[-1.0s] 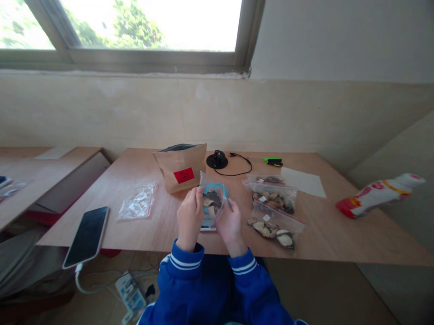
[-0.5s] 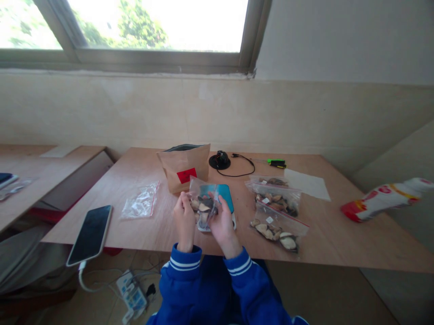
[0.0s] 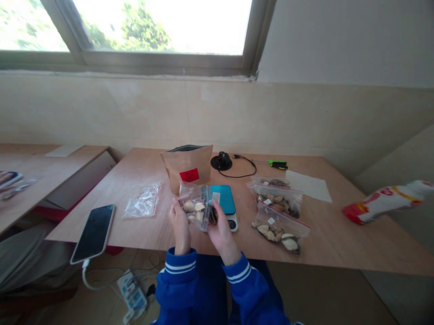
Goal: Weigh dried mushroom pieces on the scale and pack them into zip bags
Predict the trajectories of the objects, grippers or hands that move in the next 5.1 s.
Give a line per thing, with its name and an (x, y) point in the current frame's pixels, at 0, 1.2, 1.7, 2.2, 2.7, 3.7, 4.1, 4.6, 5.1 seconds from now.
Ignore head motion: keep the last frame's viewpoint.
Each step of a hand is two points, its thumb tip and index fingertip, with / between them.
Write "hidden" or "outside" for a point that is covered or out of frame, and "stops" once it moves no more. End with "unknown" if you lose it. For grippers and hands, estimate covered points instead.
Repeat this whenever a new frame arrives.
clear zip bag with red seal: (195, 207) (183, 208) (179, 212) (178, 214) (178, 214) (178, 212) (181, 213) (206, 220) (201, 223)
handful of dark and pale mushroom pieces: (213, 215) (214, 168) (185, 137) (184, 143) (188, 148) hidden hidden hidden hidden
handful of pale mushroom pieces: (193, 209) (182, 222) (180, 224) (181, 224) (180, 223) (178, 224) (176, 226) (199, 229) (199, 223)
left hand: (175, 199)/(187, 197) (174, 211)/(181, 208) (175, 212)/(174, 216) (177, 213)/(173, 214) (174, 215)/(172, 215) (173, 216)/(171, 215) (163, 215)/(171, 211) (170, 213)/(190, 207) (192, 211)/(190, 202)
right hand: (211, 200)/(207, 201) (219, 156)/(217, 155) (179, 129)/(181, 125) (177, 144)/(175, 143) (178, 146)/(181, 153) (173, 138)/(179, 150) (196, 203)/(192, 205) (192, 233)/(189, 210) (205, 213)/(194, 208)

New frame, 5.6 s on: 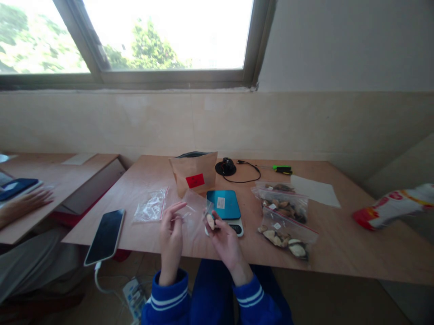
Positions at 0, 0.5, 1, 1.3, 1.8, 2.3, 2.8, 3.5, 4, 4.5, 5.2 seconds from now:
clear zip bag with red seal: (192, 212) (152, 203) (158, 193) (155, 197) stops
clear zip bag with red seal: (286, 238) (286, 238) (286, 238) hidden hidden hidden (285, 235) (239, 221) (238, 226) (240, 230) (273, 224)
handful of pale mushroom pieces: (212, 221) (223, 219) (230, 172) (203, 143) (200, 155) hidden hidden hidden hidden hidden hidden
left hand: (180, 216)/(184, 206) (143, 211)/(147, 204) (164, 195)/(166, 190) (192, 169)/(191, 153) (194, 173)/(195, 170) (194, 174)/(194, 163) (213, 197)/(216, 190) (247, 223)/(248, 234) (245, 227)/(246, 239) (244, 229)/(244, 243) (244, 229)/(240, 222)
right hand: (215, 220)/(214, 214) (227, 220)/(228, 211) (228, 179)/(229, 164) (200, 151)/(200, 135) (192, 159)/(187, 158) (226, 160)/(218, 164) (290, 227)/(292, 229) (251, 231)/(238, 219) (253, 235)/(238, 222) (250, 235)/(238, 222) (296, 212)/(288, 210)

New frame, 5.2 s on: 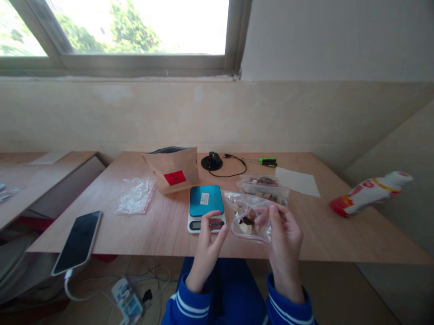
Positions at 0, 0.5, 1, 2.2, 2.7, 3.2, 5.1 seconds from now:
clear zip bag with red seal: (250, 219) (227, 224) (220, 225) (209, 218) (200, 215) (187, 214) hidden
handful of dark mushroom pieces: hidden hidden hidden hidden hidden (210, 213) (157, 129)
right hand: (271, 206)/(266, 204) (247, 215)/(249, 212) (227, 213)/(218, 206) (223, 206)/(213, 208) unknown

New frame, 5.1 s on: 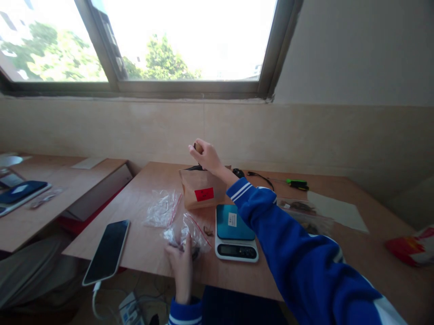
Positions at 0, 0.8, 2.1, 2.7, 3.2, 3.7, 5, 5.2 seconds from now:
clear zip bag with red seal: hidden (179, 226) (179, 226) (186, 234) (185, 232) (185, 229) (223, 243) (226, 244)
handful of dark mushroom pieces: (197, 147) (205, 154) (202, 171) hidden hidden hidden hidden hidden
small dried mushroom piece: (208, 231) (208, 231) (208, 231) (207, 229) (209, 180) hidden hidden hidden
handful of tan mushroom pieces: hidden hidden hidden (183, 246) (183, 248) (180, 244) (218, 240) (222, 241)
right hand: (189, 146)/(198, 153) (195, 146)/(202, 155) (196, 175)/(196, 178) (206, 230)/(209, 227) (208, 186)/(210, 184) (230, 183)/(224, 181) (217, 245)/(217, 233) (225, 245)/(222, 229)

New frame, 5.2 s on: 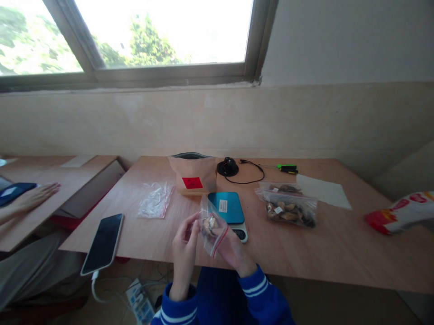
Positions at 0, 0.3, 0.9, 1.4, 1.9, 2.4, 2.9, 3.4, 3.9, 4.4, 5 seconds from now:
clear zip bag with red seal: (212, 227) (208, 227) (183, 215) (154, 198) stops
brown paper pouch with red label: (193, 174) (193, 174) (193, 174) (193, 174) (193, 174) (194, 176) (189, 186) (188, 186) (188, 184) (193, 177) (190, 177)
handful of tan mushroom pieces: (210, 226) (207, 227) (213, 227) (219, 227) (222, 229) (217, 158) (202, 168) (198, 169) (196, 170) hidden hidden
left hand: (198, 222)/(199, 216) (195, 221)/(195, 216) (165, 210)/(165, 207) (141, 211)/(145, 205) (167, 198)/(166, 194) (194, 173)/(195, 160) (197, 188)/(202, 185) (196, 190)/(201, 185) (196, 185)/(199, 175) (196, 184)/(194, 169) (207, 198)/(211, 192)
right hand: (212, 229)/(210, 215) (212, 224)/(206, 216) (211, 227)/(212, 220) (220, 227)/(218, 221) (224, 229)/(220, 221) (213, 157)/(215, 150) (193, 178)/(190, 169) (191, 179)/(184, 168) (194, 165)/(181, 168) (223, 171)/(216, 163) (298, 201)/(297, 203)

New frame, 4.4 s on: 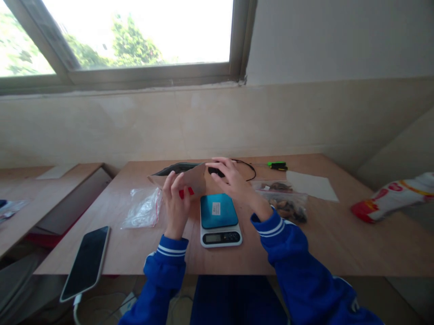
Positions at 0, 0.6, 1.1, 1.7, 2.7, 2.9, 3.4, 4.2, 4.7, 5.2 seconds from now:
clear zip bag of mushroom slices: (288, 208) (282, 207) (266, 244) (265, 253) (265, 259) (263, 259) (265, 256) (267, 267) (285, 257) (266, 257)
left hand: (186, 188)/(183, 173) (198, 204)/(202, 196) (272, 237)/(273, 251) (259, 240)/(260, 252) (259, 239)/(261, 256) (258, 241)/(259, 258) (263, 251)/(261, 265) (265, 253)/(261, 274) (251, 254)/(252, 280) (241, 254)/(243, 235)
right hand: (213, 174)/(205, 166) (289, 198)/(289, 200) (272, 244)/(274, 251) (262, 250)/(257, 245) (261, 250)/(256, 250) (258, 249)/(256, 253) (270, 246)/(271, 252) (265, 262)/(273, 280) (310, 242)/(310, 258) (286, 240)/(289, 249)

